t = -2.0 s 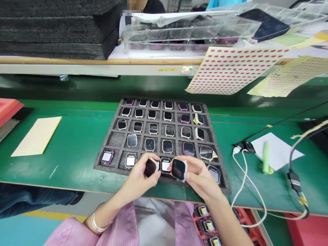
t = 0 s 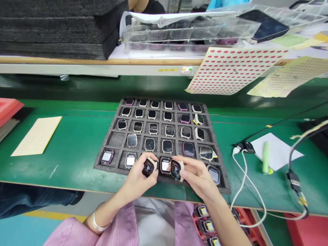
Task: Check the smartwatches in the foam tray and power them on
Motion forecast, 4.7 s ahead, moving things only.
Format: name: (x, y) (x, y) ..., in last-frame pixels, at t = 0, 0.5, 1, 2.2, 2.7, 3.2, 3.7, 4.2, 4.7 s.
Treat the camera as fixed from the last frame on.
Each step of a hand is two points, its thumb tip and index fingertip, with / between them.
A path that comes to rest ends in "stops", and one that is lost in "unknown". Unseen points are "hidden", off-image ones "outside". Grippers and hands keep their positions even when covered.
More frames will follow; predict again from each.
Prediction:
cream-cased smartwatch: (149, 167) (148, 167) (153, 163) (153, 163) (152, 162) (129, 142) (113, 141) hidden hidden
cream-cased smartwatch: (177, 170) (178, 171) (175, 165) (193, 168) (193, 172) stops
smartwatch with yellow tag: (206, 153) (206, 153) (206, 153) (206, 153) (206, 153) (202, 150) (202, 156) (211, 159) (192, 137)
silver smartwatch with dark screen: (132, 140) (132, 140) (132, 140) (132, 140) (132, 140) (132, 140) (132, 140) (132, 140) (131, 153)
left hand: (156, 170)/(156, 159) (156, 169)/(155, 158) (154, 166)/(156, 150) (156, 163)/(157, 151) (155, 161)/(156, 150) (136, 148)/(131, 129) (119, 146)/(117, 133) (121, 157)/(118, 144) (135, 150)/(133, 149)
right hand: (179, 170)/(174, 157) (180, 172)/(175, 158) (179, 163)/(172, 148) (191, 174)/(188, 159) (210, 156)/(207, 147) (201, 150)/(202, 140) (203, 154)/(201, 149) (212, 158)/(212, 156) (198, 135)/(190, 125)

